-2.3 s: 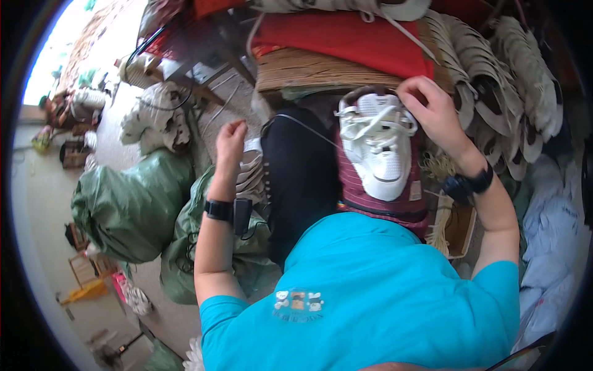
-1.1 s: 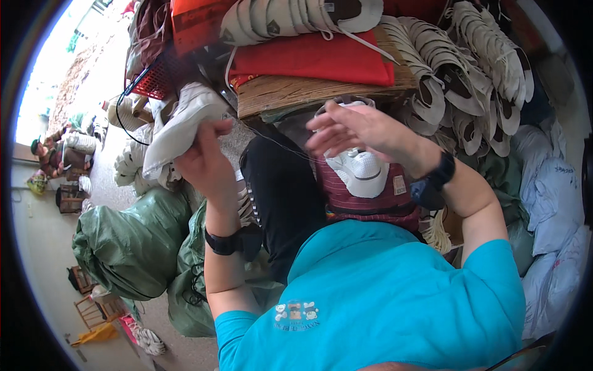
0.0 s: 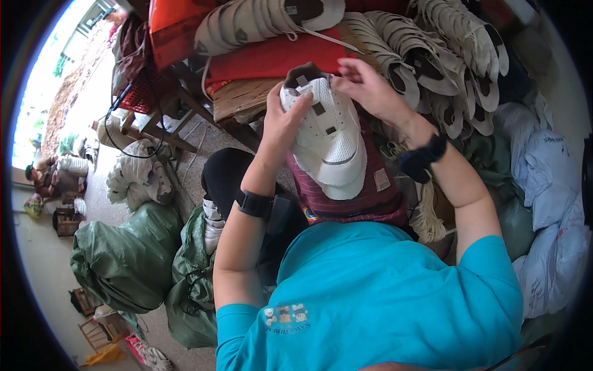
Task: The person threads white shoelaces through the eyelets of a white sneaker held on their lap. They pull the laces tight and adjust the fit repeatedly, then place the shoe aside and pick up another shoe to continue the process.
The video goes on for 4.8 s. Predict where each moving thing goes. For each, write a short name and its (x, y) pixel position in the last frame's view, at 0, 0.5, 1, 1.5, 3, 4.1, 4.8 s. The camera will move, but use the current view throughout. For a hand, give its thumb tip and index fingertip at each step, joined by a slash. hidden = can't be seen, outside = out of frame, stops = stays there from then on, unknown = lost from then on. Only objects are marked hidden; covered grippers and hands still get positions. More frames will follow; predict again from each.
white sneaker upper with brown collar: (326, 134) (325, 138) (318, 135) (318, 134) (329, 129) (330, 122) (329, 121)
white shoelace: hidden hidden hidden (423, 165) (369, 134) (350, 132) (348, 134)
left hand: (308, 94)/(288, 84) (309, 105)/(284, 98) (301, 105)/(281, 106) (291, 106)/(291, 106) (334, 161)/(336, 161) (332, 151)/(332, 135) (333, 150)/(330, 137)
right hand: (334, 83)/(338, 68) (344, 90)/(333, 84) (417, 176)/(415, 169) (413, 175)/(417, 170) (392, 117)/(380, 102) (350, 134)/(353, 130) (341, 135)/(343, 130)

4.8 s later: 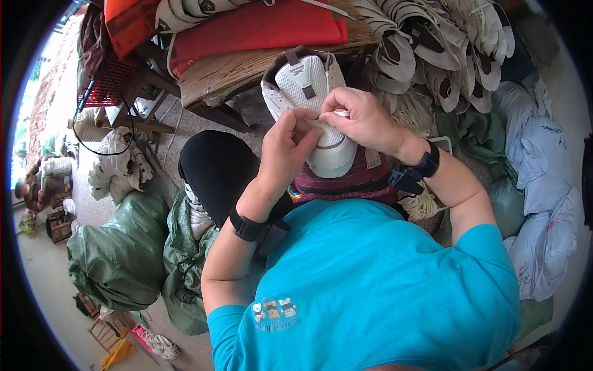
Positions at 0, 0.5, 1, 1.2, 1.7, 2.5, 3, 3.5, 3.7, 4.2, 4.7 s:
white sneaker upper with brown collar: (313, 104) (311, 109) (312, 115) (312, 115) (312, 115) (312, 115) (316, 115) (321, 112) (321, 113) (320, 115) (330, 120)
white shoelace: (335, 114) (335, 114) (285, 136) (295, 130) (315, 117) (318, 116) (327, 114) (329, 111) (328, 111) (325, 112) (337, 114)
left hand: (318, 133)/(314, 117) (310, 125)/(308, 118) (131, 233)/(130, 229) (138, 225)/(138, 217) (263, 123)/(268, 109) (305, 129)/(308, 142) (304, 128)/(296, 125) (298, 131)/(298, 115) (297, 126)/(294, 119) (306, 103)/(302, 108) (319, 98)/(315, 94)
right hand: (328, 116)/(330, 110) (329, 120)/(323, 112) (372, 125)/(372, 126) (403, 120)/(403, 121) (455, 120)/(452, 113) (349, 105)/(344, 103) (361, 101)/(352, 94) (347, 107)/(345, 107) (344, 105)/(343, 104) (337, 108)/(344, 99) (345, 111)/(330, 89)

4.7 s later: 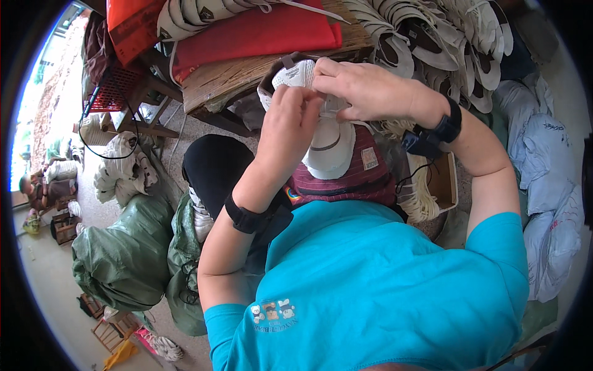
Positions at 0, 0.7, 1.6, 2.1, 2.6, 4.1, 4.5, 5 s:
white sneaker upper with brown collar: (322, 122) (327, 124) (309, 127) (306, 125) (305, 98) (312, 114) stops
white shoelace: (334, 117) (343, 119) (296, 132) (288, 137) (349, 58) (289, 106) (292, 115) (255, 71)
left hand: (315, 102)/(311, 98) (325, 105)/(323, 99) (287, 79)/(291, 61) (257, 70)/(279, 63) (327, 114)/(347, 103) (293, 120)/(301, 129) (280, 126)/(290, 134) (141, 14)/(133, 89)
right hand: (341, 114)/(326, 92) (336, 114)/(335, 99) (303, 80)/(295, 83) (289, 90)/(285, 95) unknown

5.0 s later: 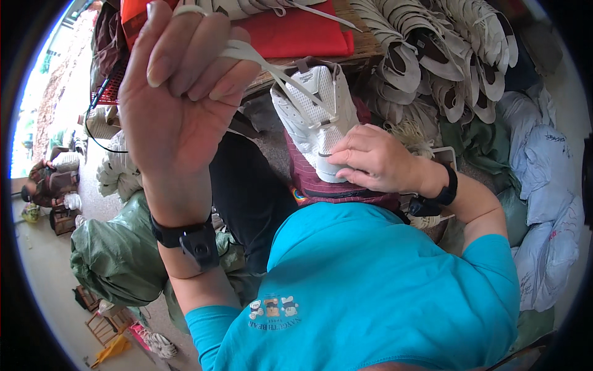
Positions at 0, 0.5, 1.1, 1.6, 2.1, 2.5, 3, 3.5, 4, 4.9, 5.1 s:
white shoelace: (278, 74) (250, 64) (322, 116) (320, 117) (323, 118) (318, 120) (320, 121) (322, 116) (323, 112) (321, 113) (329, 109)
left hand: (167, 7)/(156, 82) (136, 55)/(174, 40) (133, 181)/(138, 169) (241, 121)/(252, 119) (295, 125)/(306, 134) (299, 129)/(307, 142) (302, 126)/(294, 132) (296, 127)/(297, 108) (305, 107)/(299, 111) (307, 98)/(307, 104) (323, 100)/(322, 102)
right hand: (346, 172)/(338, 159) (309, 62)/(295, 66) (474, 74)/(468, 71) (371, 92)/(364, 97) (345, 108)/(349, 114) (339, 109)/(344, 101) (339, 117)/(341, 112) (347, 108)/(337, 91) (333, 101)/(341, 97) (331, 95)/(337, 90) (325, 81)/(327, 87)

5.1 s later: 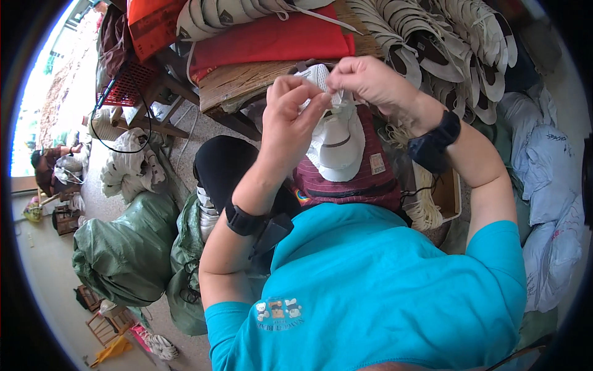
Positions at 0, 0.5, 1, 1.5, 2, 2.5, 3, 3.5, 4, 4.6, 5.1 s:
white shoelace: (332, 109) (303, 100) (322, 100) (319, 106) (321, 107) (321, 112) stops
left hand: (326, 100)/(325, 102) outside (126, 106)/(136, 93) (103, 159)/(108, 150) (154, 135)/(159, 121) (283, 116)/(283, 110) (293, 120)/(289, 119) (293, 124)/(293, 107) (302, 107)/(297, 110) (269, 94)/(279, 100) (280, 103)/(289, 99)
right hand: (328, 82)/(330, 88) (286, 25)/(259, 61) outside/(384, 3) (471, 20)/(465, 19) (440, 27)/(432, 26) (346, 106)/(345, 111) (346, 99)/(349, 104) (348, 97)/(340, 83) (346, 100)/(348, 91) (324, 67)/(339, 83) (325, 80)/(334, 85)

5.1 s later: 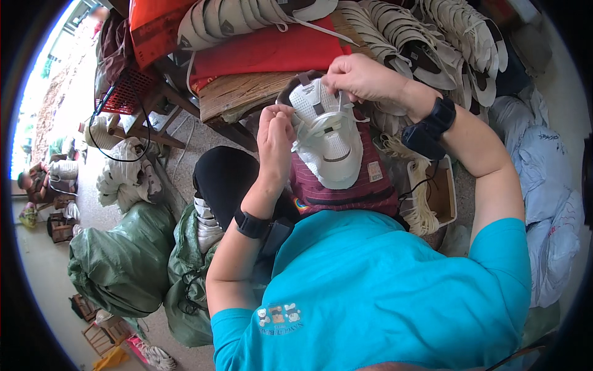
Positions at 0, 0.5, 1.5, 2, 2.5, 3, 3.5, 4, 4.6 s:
white shoelace: (322, 122) (321, 121) (322, 125) (329, 127) (327, 127) (303, 133) (329, 118) (337, 117) (327, 124)
left hand: (281, 113)/(290, 109) (281, 117)/(292, 106) (307, 116)/(306, 110) (312, 120)/(307, 115) (310, 118)/(303, 116) (269, 120)/(274, 110) (304, 126)/(300, 121) (314, 119)/(311, 117) (303, 119)/(301, 110)
right hand: (325, 90)/(333, 95) (337, 106)/(341, 99) (333, 106)/(330, 98) (329, 105)/(327, 96) (327, 109)/(318, 96) (293, 105)/(289, 102) (332, 169)/(326, 164) (332, 166)/(329, 161) (338, 101)/(344, 98)

